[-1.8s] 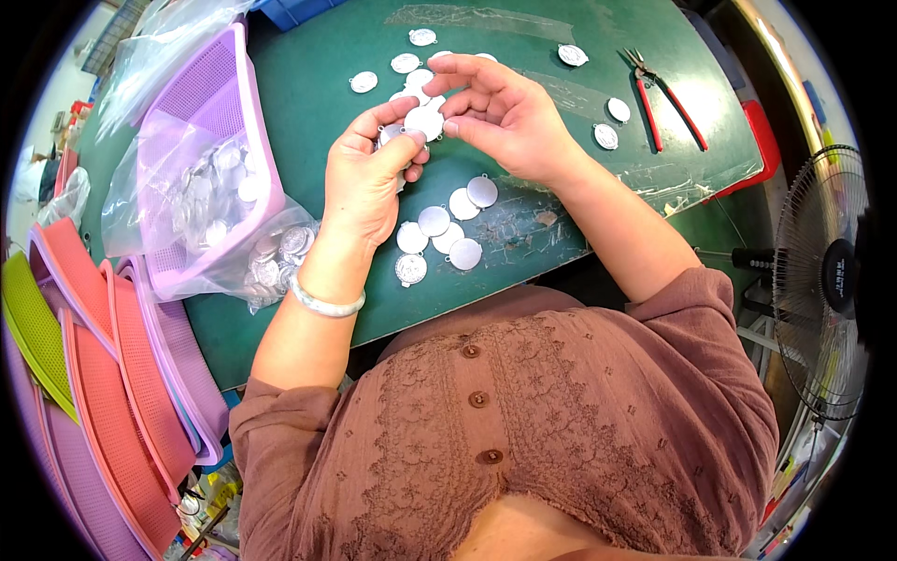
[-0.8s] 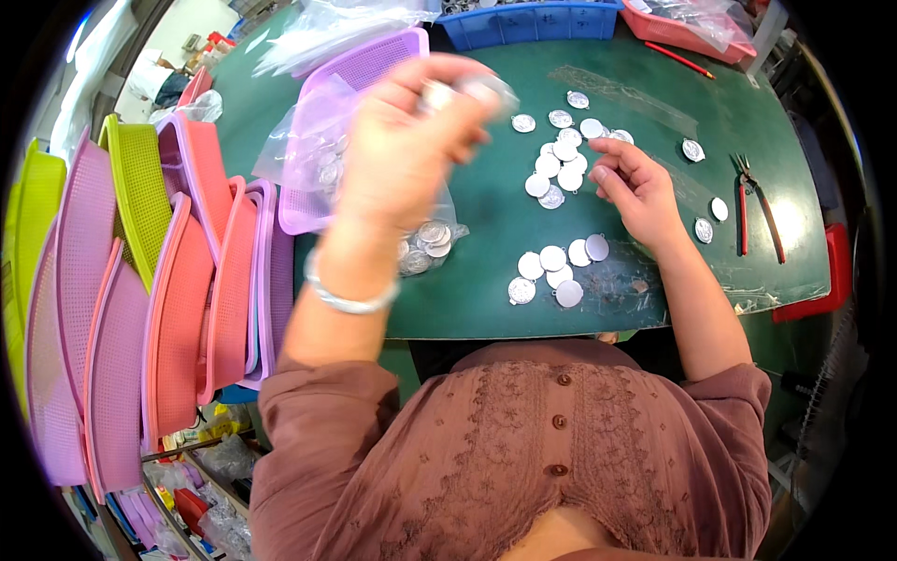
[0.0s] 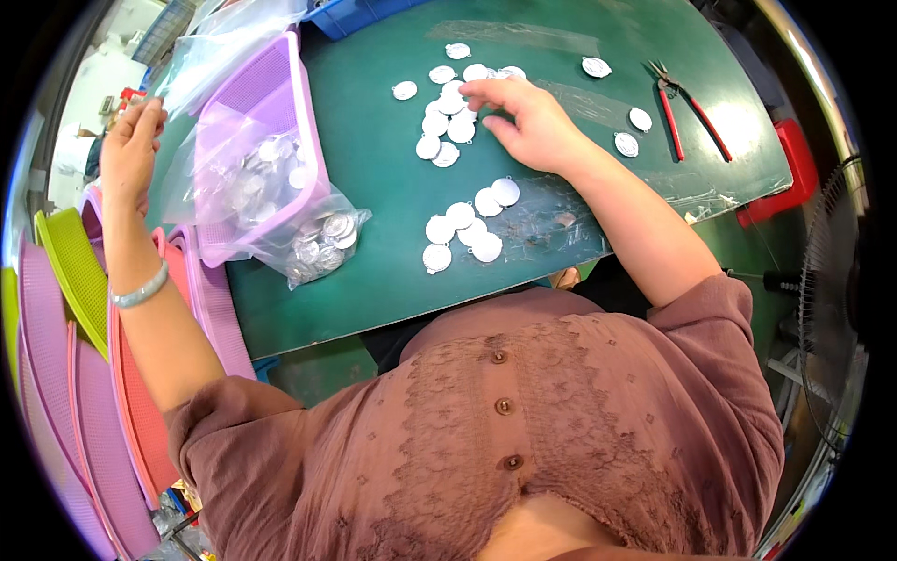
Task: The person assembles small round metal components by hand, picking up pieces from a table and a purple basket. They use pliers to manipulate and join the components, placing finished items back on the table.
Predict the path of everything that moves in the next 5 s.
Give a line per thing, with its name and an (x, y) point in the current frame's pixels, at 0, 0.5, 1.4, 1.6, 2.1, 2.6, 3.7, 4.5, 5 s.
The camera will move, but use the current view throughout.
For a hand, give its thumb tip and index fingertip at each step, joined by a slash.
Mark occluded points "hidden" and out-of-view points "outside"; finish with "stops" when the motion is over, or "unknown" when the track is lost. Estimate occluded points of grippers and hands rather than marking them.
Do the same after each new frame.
round silver medallion: (461, 130) (462, 136) (454, 129) (454, 128) (453, 132) (451, 125) (438, 138) (419, 136) (422, 149)
left hand: (160, 106)/(168, 104) (433, 148)/(436, 131) (450, 139)/(451, 133) (451, 136)/(452, 132) (441, 130)/(448, 134) (436, 126)/(460, 114) (451, 138)/(451, 112) (434, 130)/(435, 115) (427, 131)/(437, 125)
right hand: (492, 120)/(463, 93) (480, 135)/(452, 110) (472, 123)/(458, 102) (473, 123)/(459, 102) (475, 124)/(457, 104) (475, 134)/(460, 94) (485, 130)/(461, 97) (480, 115)/(456, 79) (478, 104)/(469, 81)

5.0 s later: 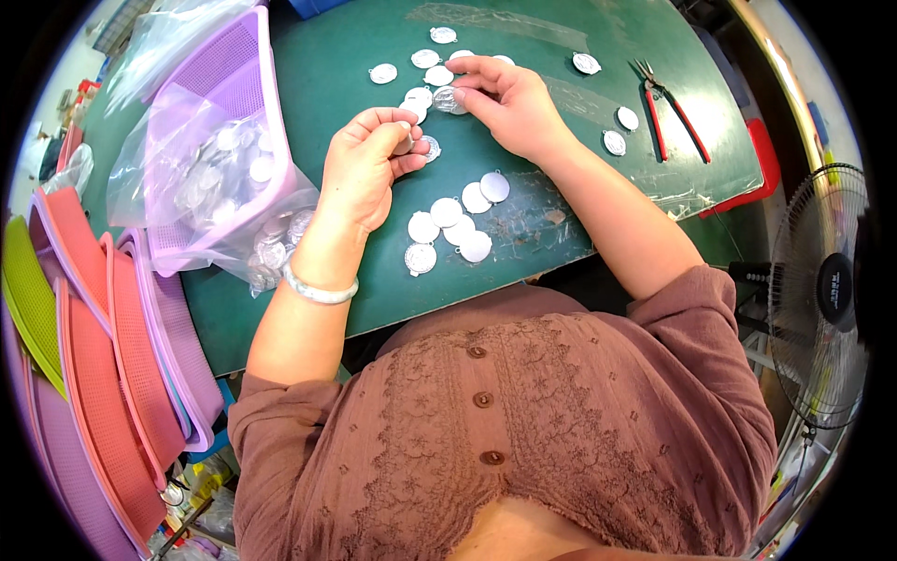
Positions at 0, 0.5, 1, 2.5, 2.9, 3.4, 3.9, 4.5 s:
red-handled pliers: (663, 104) (663, 104) (659, 98) (536, 163) (534, 166) (523, 171) (542, 156) (672, 119)
round silver medallion: (402, 142) (402, 132) (405, 148) hidden hidden hidden hidden (414, 170)
round silver medallion: (448, 100) (436, 118) (413, 118) (438, 135) (439, 137) (429, 137) (434, 133) (435, 123)
left hand: (403, 121)/(413, 115) (430, 122)/(428, 115) (401, 115)/(410, 116) (443, 133)/(460, 132) (447, 135)/(461, 140) (443, 129)/(453, 135) (445, 127)/(456, 128) (408, 115)/(448, 113)
right hand: (458, 94)/(449, 68) (453, 113)/(438, 86) (641, 96)/(666, 65) (547, 191)/(559, 181) (543, 190)/(563, 190) (530, 192)/(543, 182) (545, 184)/(550, 168) (665, 127)/(686, 114)

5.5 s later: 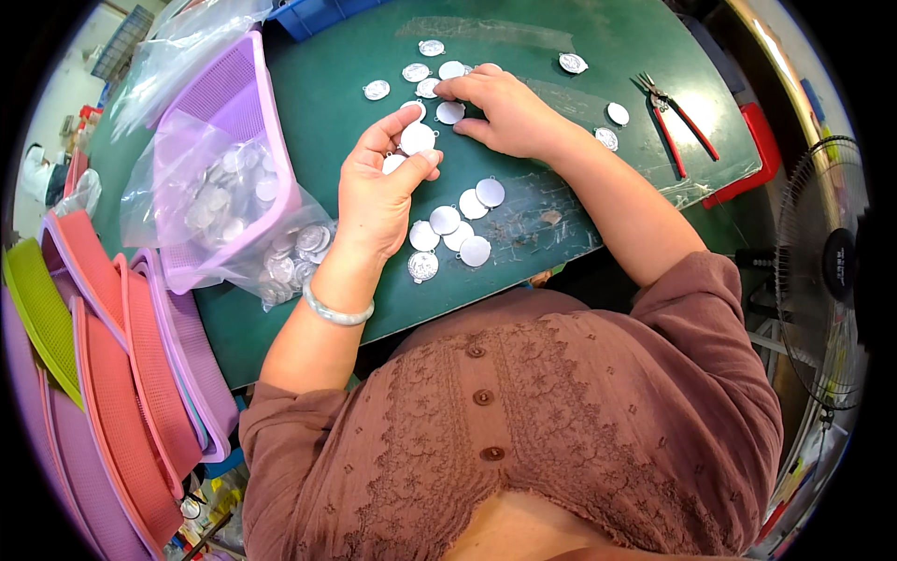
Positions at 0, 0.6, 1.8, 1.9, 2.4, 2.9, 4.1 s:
round silver medallion: (450, 112) (434, 122) (398, 137) (382, 131) (374, 160) hidden (401, 160)
round silver medallion: hidden (422, 160) (422, 160) (422, 160) (435, 150) (429, 132) (413, 133)
left hand: (435, 154)/(423, 113) (402, 131)/(409, 136) (392, 130)/(400, 116) (378, 126)/(384, 118) (370, 132)/(377, 124) (417, 137)/(422, 139) (389, 127)/(416, 117)
right hand: (466, 121)/(440, 90) (452, 133)/(425, 81) (452, 132)/(427, 96) (443, 151)/(422, 110) (446, 158)/(419, 113) (444, 145)/(422, 91) (447, 130)/(425, 92)

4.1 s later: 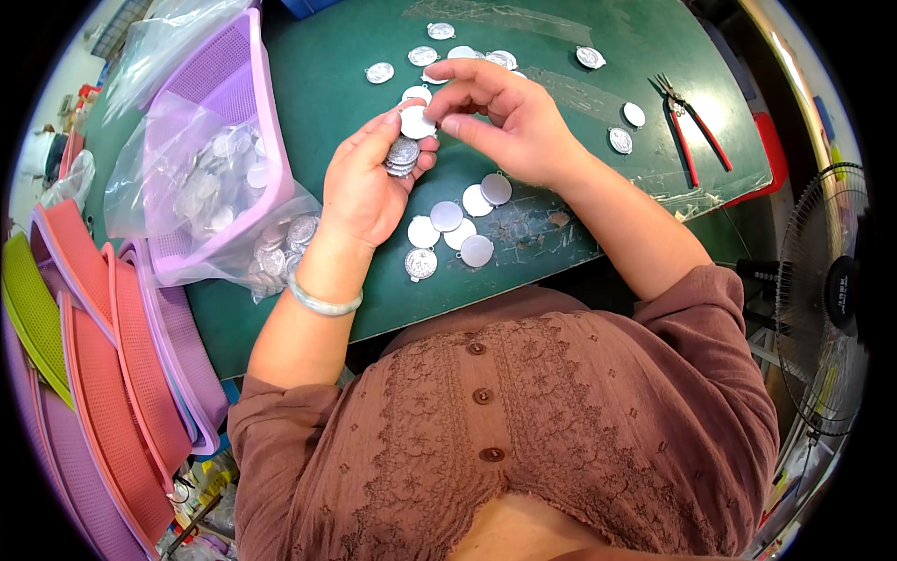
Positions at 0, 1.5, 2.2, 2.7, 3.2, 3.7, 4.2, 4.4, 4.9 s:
round silver medallion: (402, 151) (395, 158) (406, 167) (406, 167) (403, 170) (406, 171) hidden hidden hidden
round silver medallion: (416, 122) (404, 123) (422, 128) (424, 130) (423, 129) (424, 130) (424, 138) (439, 150) (457, 181)
left hand: (391, 114)/(421, 103) (400, 119)/(404, 104) (401, 128)/(412, 115) (399, 126)/(415, 115) (393, 131)/(412, 108) (403, 131)/(416, 110) (425, 137)/(421, 117) (434, 144)/(433, 133) (445, 164)/(458, 167)
right hand: (454, 121)/(432, 77) (450, 150)/(425, 120) (441, 149)/(425, 138) (445, 147)/(434, 137) (431, 155)/(427, 134) (442, 149)/(424, 122) (461, 142)/(435, 108) (465, 138)/(437, 104) (467, 135)/(442, 103)

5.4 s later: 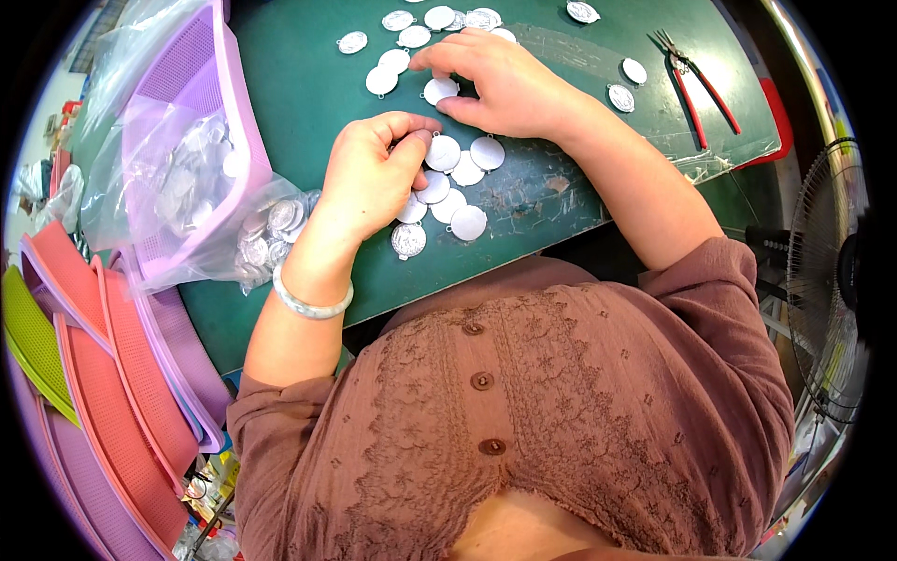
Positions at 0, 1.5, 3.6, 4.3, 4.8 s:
round silver medallion: (440, 91) (411, 89) (400, 92) (406, 90) (408, 86)
left hand: (429, 136)/(440, 133) (390, 97)/(404, 101) (376, 93)/(399, 105) (380, 88)/(387, 93) (384, 93)/(393, 90)
right hand: (453, 97)/(422, 66) (436, 100)/(396, 48) (424, 98)/(396, 71) (426, 77)/(406, 58) (430, 73)/(408, 54)

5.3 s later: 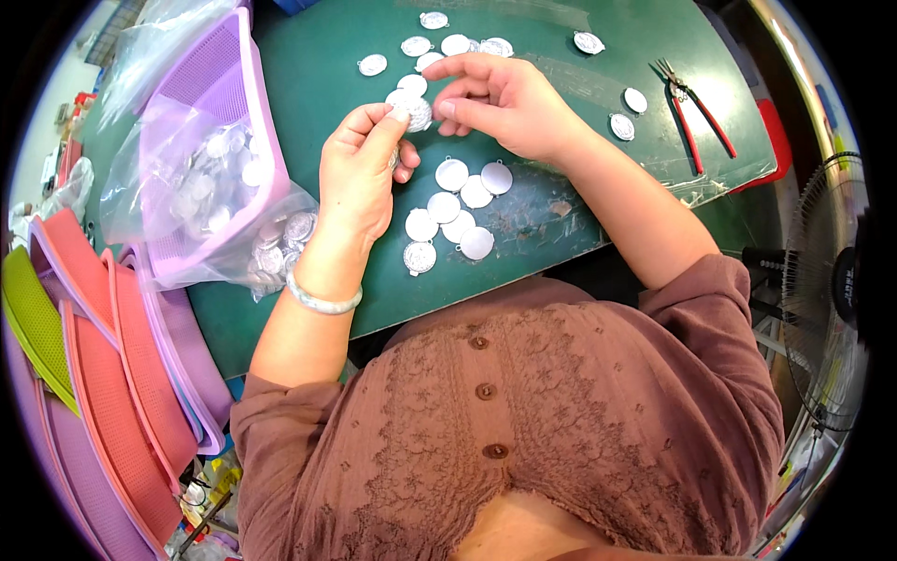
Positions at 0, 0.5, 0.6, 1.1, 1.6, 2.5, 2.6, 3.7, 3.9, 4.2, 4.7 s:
red-handled pliers: (688, 108) (687, 109) (686, 107) (686, 107) (738, 115) (504, 141) stops
left hand: (403, 112)/(405, 114) (419, 119)/(419, 116) (420, 121)/(422, 119) (417, 119)/(423, 124) (419, 118)/(432, 116) (421, 116)/(431, 116) (419, 116)/(429, 119) (421, 116)/(431, 126) stops
right hand: (449, 103)/(431, 76) (670, 134)/(694, 101) (667, 143)/(693, 108) (685, 133)/(702, 103) (733, 138)/(722, 117) (530, 176)/(547, 166) (528, 180)/(543, 165) (525, 179)/(529, 169) stops

